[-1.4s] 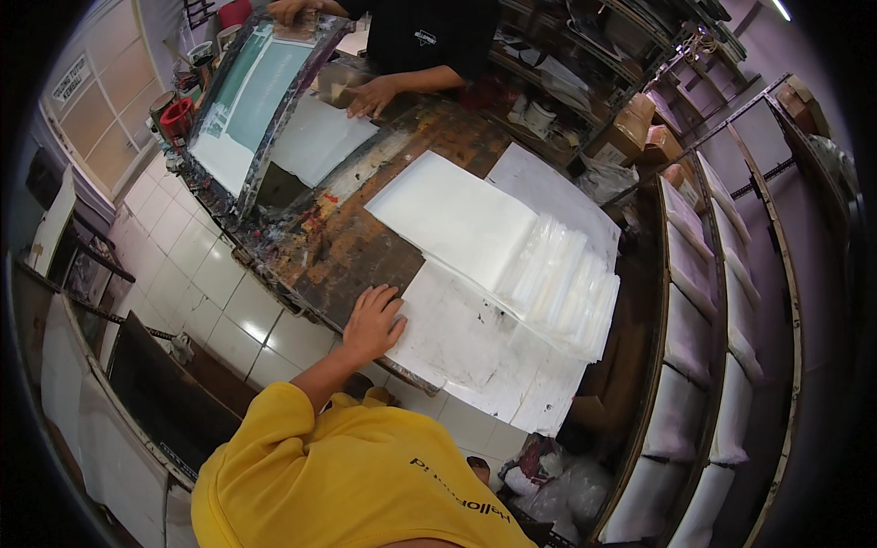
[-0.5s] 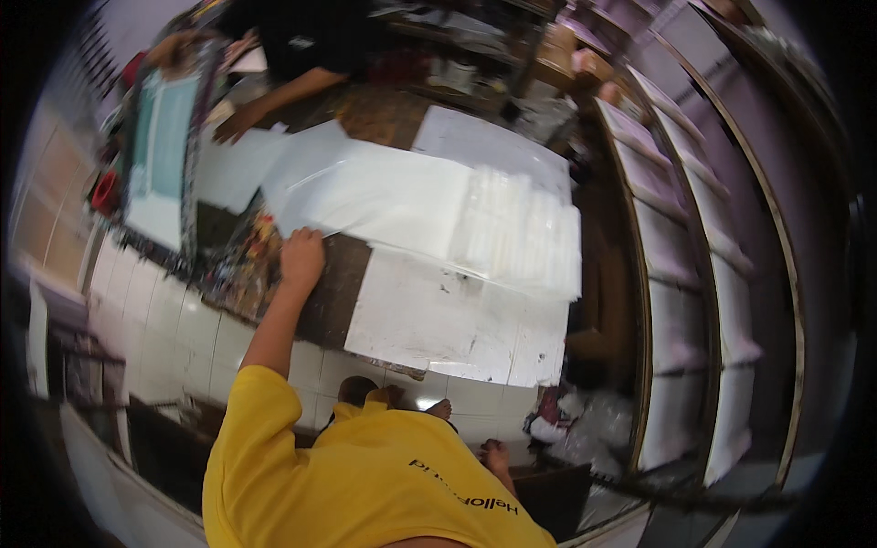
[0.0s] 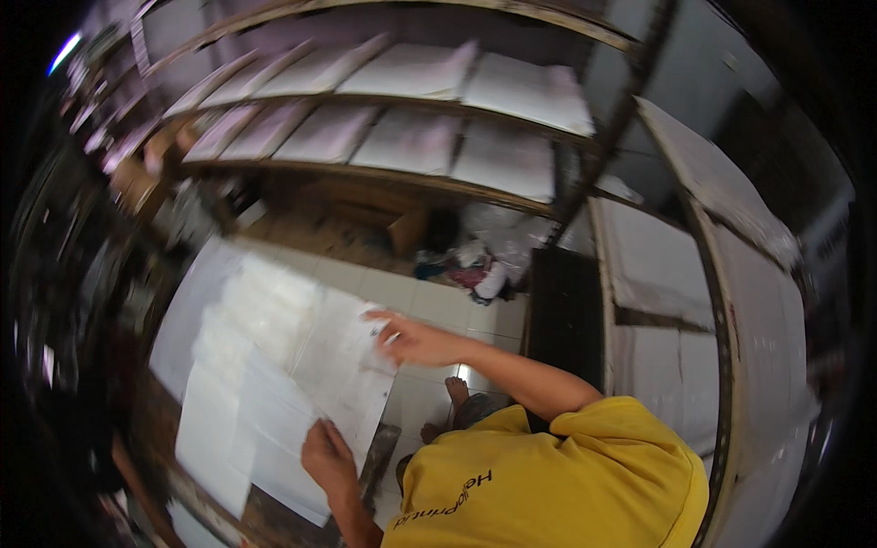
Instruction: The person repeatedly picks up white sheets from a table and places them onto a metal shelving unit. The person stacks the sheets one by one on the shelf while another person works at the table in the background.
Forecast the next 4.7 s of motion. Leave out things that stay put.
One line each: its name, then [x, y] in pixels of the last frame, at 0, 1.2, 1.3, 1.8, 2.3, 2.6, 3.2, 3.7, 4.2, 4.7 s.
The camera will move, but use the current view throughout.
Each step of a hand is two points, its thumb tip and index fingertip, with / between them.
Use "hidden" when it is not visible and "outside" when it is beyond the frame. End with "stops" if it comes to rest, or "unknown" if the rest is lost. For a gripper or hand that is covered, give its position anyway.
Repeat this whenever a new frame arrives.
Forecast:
white plastic sheet: [285, 438] [721, 149] [731, 145] [711, 186] [710, 193] [717, 178] stops
white plastic sheet: outside outside outside outside outside outside outside outside [223, 505] [312, 455]
left hand: [328, 425]/[324, 422] [410, 344]/[393, 331] [402, 346]/[384, 334] [396, 352]/[380, 340] [404, 349]/[388, 335] [390, 353]/[378, 340] [375, 402]/[370, 392] [281, 535]/[267, 534] [279, 510]/[277, 512] [378, 460]/[373, 455]
right hand: [383, 353]/[364, 321] [764, 101]/[759, 96] [790, 141]/[788, 137] [796, 242]/[796, 244] [799, 257]/[800, 243] [795, 195]/[798, 193] [454, 165]/[421, 146] [289, 417]/[271, 400] [377, 443]/[363, 436] [348, 428]/[344, 426]

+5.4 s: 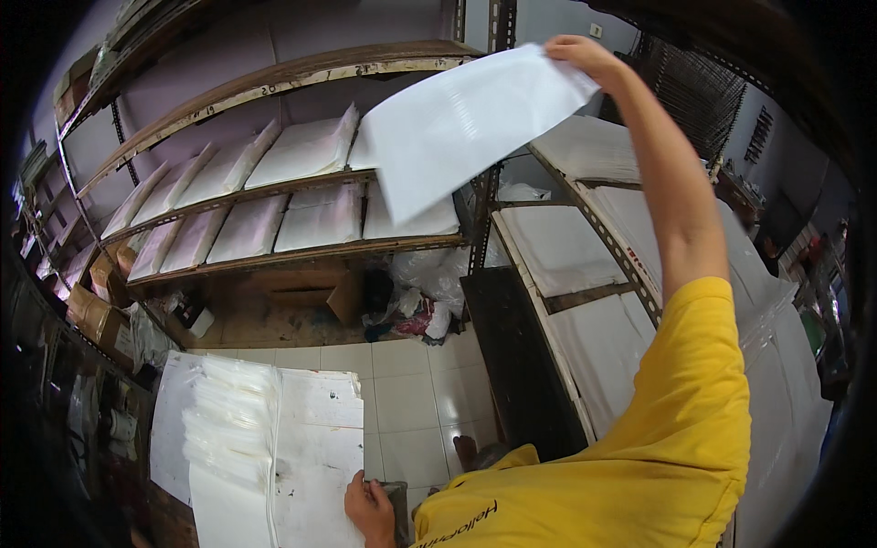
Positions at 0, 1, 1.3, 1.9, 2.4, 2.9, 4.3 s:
white plastic sheet: [466, 123] [581, 142] [589, 153] stops
white plastic sheet: hidden hidden hidden hidden hidden outside [700, 226]
left hand: [377, 482]/[363, 474] [379, 470]/[373, 462] [380, 476]/[371, 468] outside outside outside [375, 465]/[376, 467]
right hand: [544, 52]/[541, 55] [622, 139]/[630, 138] [627, 84]/[632, 79] [299, 280]/[301, 285] [335, 379]/[338, 384] [369, 425]/[370, 426] [792, 189]/[790, 184]

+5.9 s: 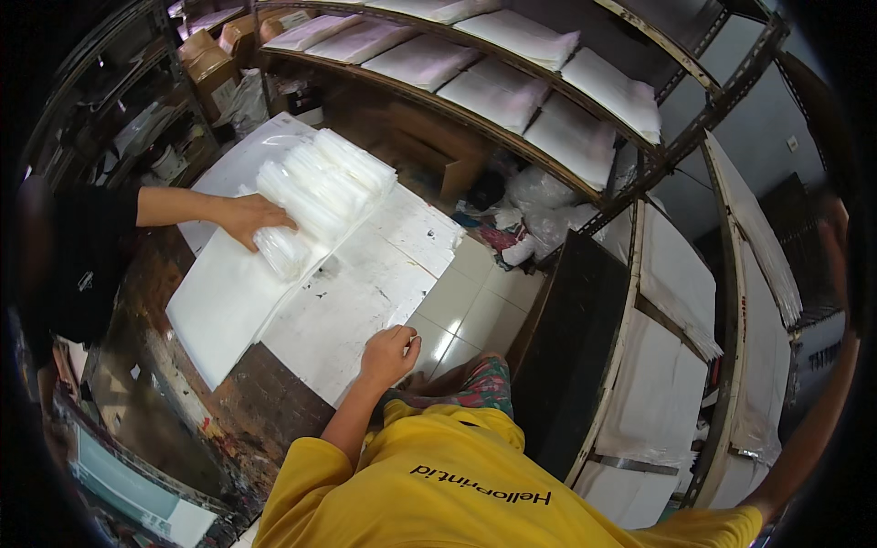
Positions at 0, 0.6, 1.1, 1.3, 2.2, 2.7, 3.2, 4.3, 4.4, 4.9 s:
stack of white plastic sheets: [274, 253] [274, 253] [274, 253] [274, 253] [274, 253] [274, 253] [278, 215] [286, 237] [283, 238] [275, 235]
left hand: [414, 336]/[411, 336] [410, 335]/[407, 333] [393, 302]/[391, 304] [393, 273]/[390, 274] [404, 260]/[400, 260] [365, 268]/[352, 274] [318, 294]/[322, 295] [303, 289]/[305, 303] [302, 288]/[304, 302] [307, 278]/[315, 296]
right hand: [826, 236]/[827, 219] [486, 185]/[470, 135] [475, 371]/[478, 377] [484, 381]/[487, 383] [467, 195]/[467, 200] [324, 113]/[322, 124] [236, 217]/[246, 212] [229, 238]/[236, 237] [227, 236]/[234, 236] [237, 229]/[240, 231]

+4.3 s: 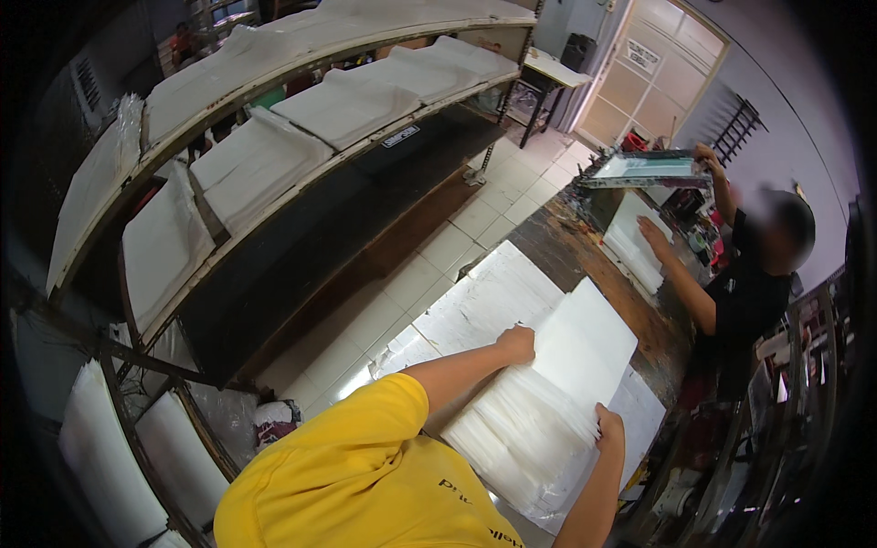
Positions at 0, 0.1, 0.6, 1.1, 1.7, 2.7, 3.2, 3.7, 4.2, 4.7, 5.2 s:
stack of white plastic sheets: [548, 390] [551, 390] [559, 383] [561, 385] [567, 376] [586, 346] [593, 340] stops
left hand: [526, 352]/[523, 345] [527, 353]/[524, 345] [525, 356]/[516, 346] [524, 358]/[513, 348] [533, 346]/[521, 338] [557, 318]/[546, 308] [531, 315]/[526, 320] [433, 347]/[434, 345] [400, 338]/[404, 336] [273, 190]/[293, 198] [202, 37]/[215, 37]
right hand: [599, 403]/[592, 411] [602, 405]/[594, 413] [595, 407]/[590, 413] [591, 410]/[591, 414] [601, 396]/[602, 400] [615, 363]/[616, 368] [640, 411]/[635, 409] [571, 447]/[571, 440] [486, 340]/[490, 336] [483, 315]/[504, 308] [483, 317]/[504, 311]

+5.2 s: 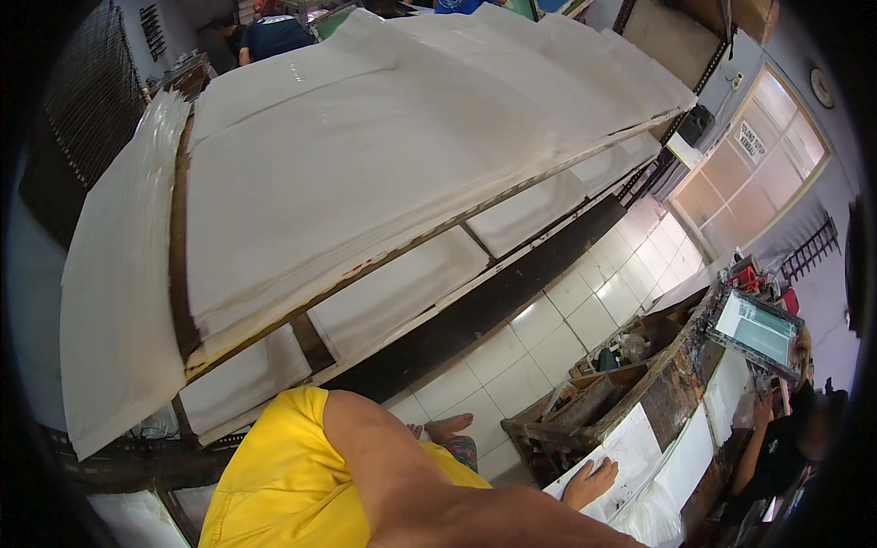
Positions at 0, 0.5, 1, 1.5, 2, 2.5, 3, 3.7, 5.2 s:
white plastic sheet: hidden hidden hidden hidden hidden [752, 384] [752, 384] [752, 384] [671, 417]
right hand: [591, 464]/[610, 460] [580, 470]/[599, 464] [577, 468]/[595, 464] [590, 454]/[607, 461] [605, 446]/[611, 458] [605, 441]/[610, 454] [596, 440]/[600, 449] [528, 411]/[525, 411] [633, 427]/[624, 438]

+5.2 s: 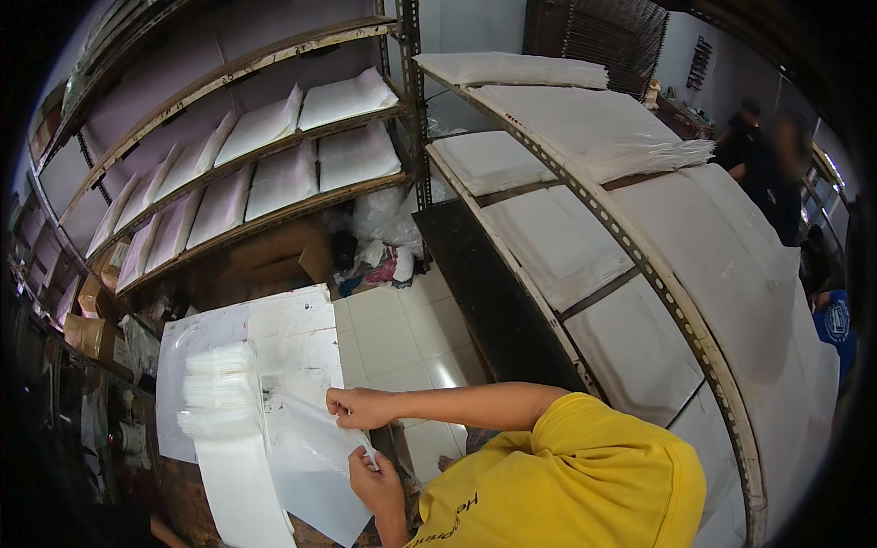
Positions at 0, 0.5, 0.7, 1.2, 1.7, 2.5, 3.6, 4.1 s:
white plastic sheet: [318, 466] [378, 283] [440, 140] [564, 113] [581, 129] stops
white plastic sheet: outside outside outside outside outside outside [242, 444] [334, 444]
left hand: [376, 455]/[365, 449] [398, 433]/[384, 420] [385, 435]/[373, 425] [392, 412]/[383, 402] [394, 426]/[388, 417] [402, 448]/[390, 442] [267, 463]/[259, 464] [341, 480]/[325, 466]
right hand: [342, 425]/[336, 411] [370, 197]/[361, 195] [497, 45]/[488, 43] [627, 102]/[631, 107] [644, 136]/[654, 147] [367, 82]/[362, 62] [325, 413]/[332, 408] [274, 401]/[272, 393]

